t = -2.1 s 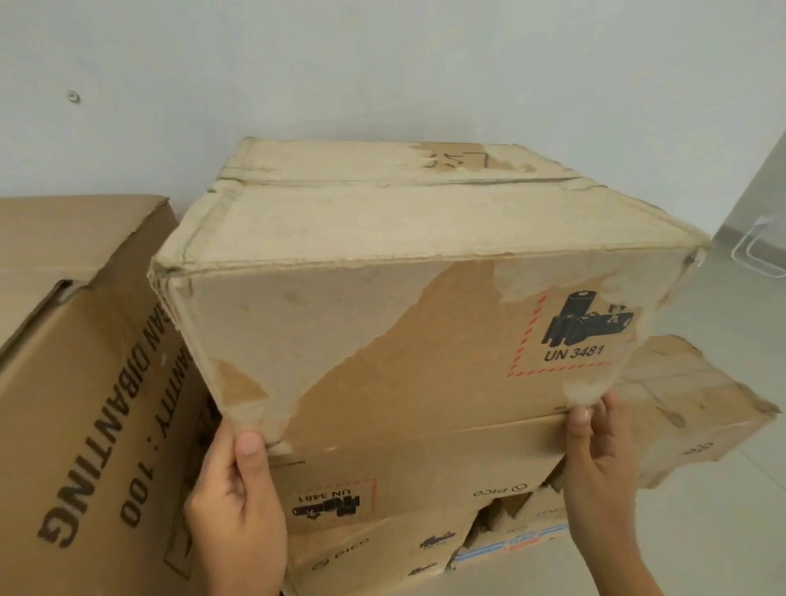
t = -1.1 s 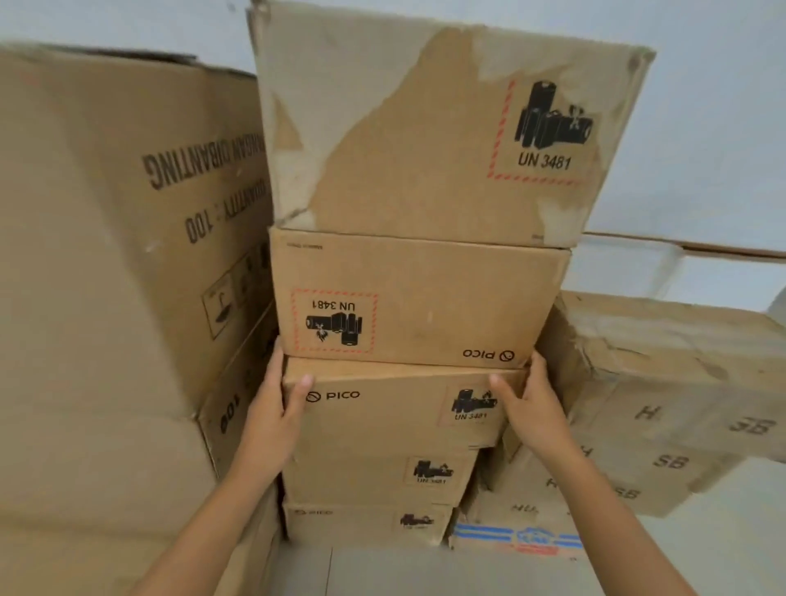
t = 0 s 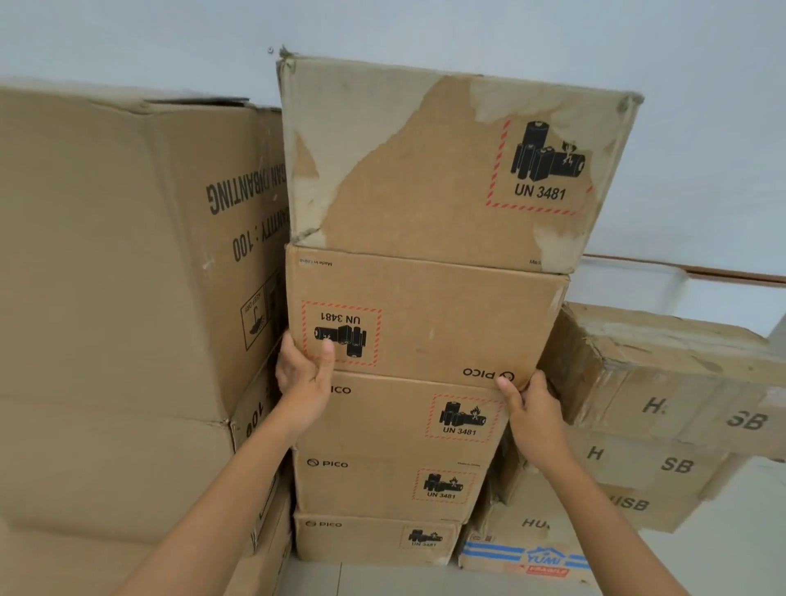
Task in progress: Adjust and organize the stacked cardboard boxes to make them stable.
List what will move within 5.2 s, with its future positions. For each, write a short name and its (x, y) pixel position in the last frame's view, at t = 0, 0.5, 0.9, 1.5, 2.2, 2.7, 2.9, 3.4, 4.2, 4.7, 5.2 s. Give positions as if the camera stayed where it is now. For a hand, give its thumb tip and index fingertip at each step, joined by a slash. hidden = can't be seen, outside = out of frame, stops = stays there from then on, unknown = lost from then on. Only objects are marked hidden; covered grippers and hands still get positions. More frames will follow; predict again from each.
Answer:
PICO cardboard box with upside-down print: (420, 317) (416, 320) (420, 316) (423, 310) (438, 275) (438, 275) (438, 275) (438, 275) (438, 275) (426, 286) (408, 284)
left hand: (331, 339)/(285, 325) (330, 320)/(289, 325) (325, 325)/(295, 338) (325, 330)/(300, 338) (307, 433)/(298, 409) (304, 433)/(310, 425) (307, 439)/(310, 431) (293, 479)/(302, 490) (288, 448)/(300, 453) (303, 358)/(290, 328) (302, 360)/(282, 328)
right hand: (499, 374)/(509, 379) (500, 359)/(513, 364) (498, 359)/(512, 374) (502, 359)/(511, 364) (486, 419)/(480, 416) (470, 449)/(465, 475) (463, 451)/(467, 455) (461, 512)/(456, 508) (459, 507)/(448, 498) (488, 391)/(509, 356) (480, 393)/(519, 351)

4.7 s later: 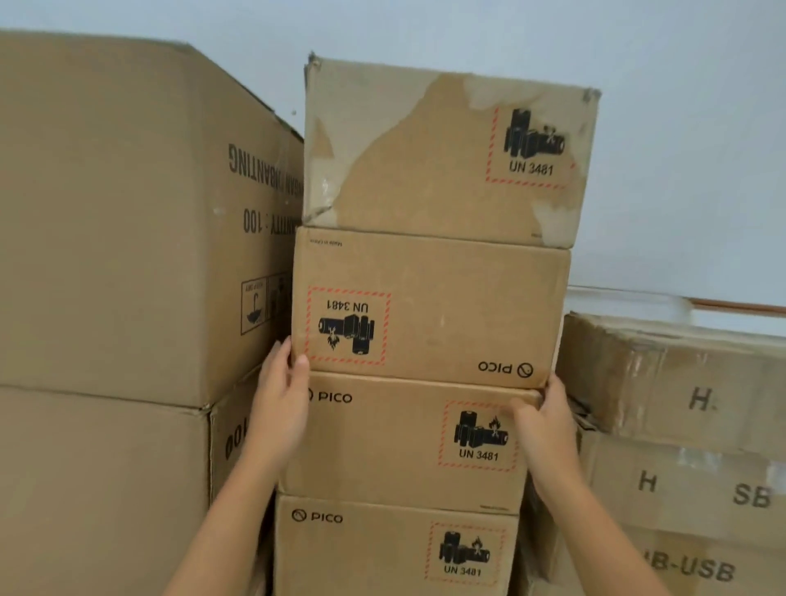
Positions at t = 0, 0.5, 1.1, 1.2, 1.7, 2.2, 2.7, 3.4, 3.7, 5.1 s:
PICO cardboard box with upside-down print: (430, 307) (412, 306) (419, 311) stops
PICO cardboard box: (409, 442) (401, 438) (398, 428) stops
taped box marked H SB: (694, 488) (694, 488) (694, 488) (694, 488) (694, 488) (694, 488) (694, 488) (694, 488) (694, 488) (640, 453)
taped box marked HUB-USB: (688, 565) (688, 565) (688, 565) (688, 565) (688, 565) (688, 565) (688, 565) (688, 565) (648, 546) (621, 530)
left hand: (301, 349)/(289, 325) (300, 359)/(280, 330) (563, 446)/(580, 423) (573, 464)/(583, 439) (531, 542)/(538, 545) outside (525, 586)/outside (528, 590)/outside (565, 583)/(532, 534) (605, 495)/(553, 450)
right hand: (507, 399)/(525, 361) (499, 399)/(535, 352) (725, 475)/(695, 470) (765, 517)/(741, 513) outside/(767, 595) outside outside outside (756, 541)/(714, 527) (740, 471)/(745, 450)

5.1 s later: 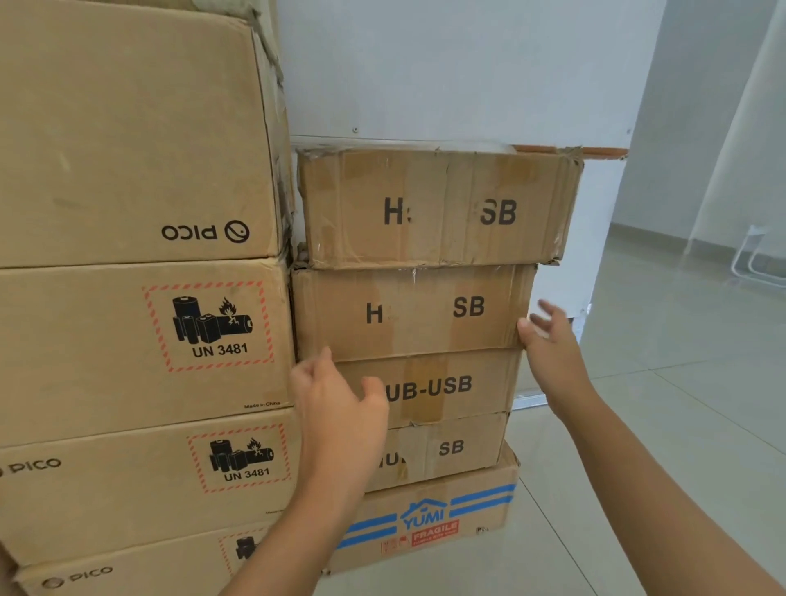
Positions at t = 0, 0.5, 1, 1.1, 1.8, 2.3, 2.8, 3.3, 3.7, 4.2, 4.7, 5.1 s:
worn taped box marked H: SB: (438, 209) (441, 210) (418, 209) (418, 211) stops
taped box marked HU SB: (424, 452) (424, 452) (424, 452) (424, 452) (424, 452) (412, 459) (417, 458) (408, 464) (408, 464) (408, 464) hidden hidden
left hand: (367, 363)/(321, 326) (344, 277)/(303, 221) (315, 260)/(303, 214) (347, 283)/(343, 225) (369, 374)/(355, 306) (358, 529)/(355, 466) (358, 509)/(313, 469) (214, 511)/(169, 547) (152, 438)/(93, 519) (152, 424)/(65, 457) (231, 233)/(116, 140) outside
right hand: (526, 311)/(537, 290) (527, 276)/(538, 240) (498, 289)/(529, 236) (503, 290)/(532, 239) (487, 327)/(536, 256) (474, 464)/(473, 449) (485, 477)/(483, 445) (485, 477)/(478, 442) (479, 482)/(475, 450) (450, 440)/(496, 422) (431, 302)/(472, 176) (235, 5)/outside

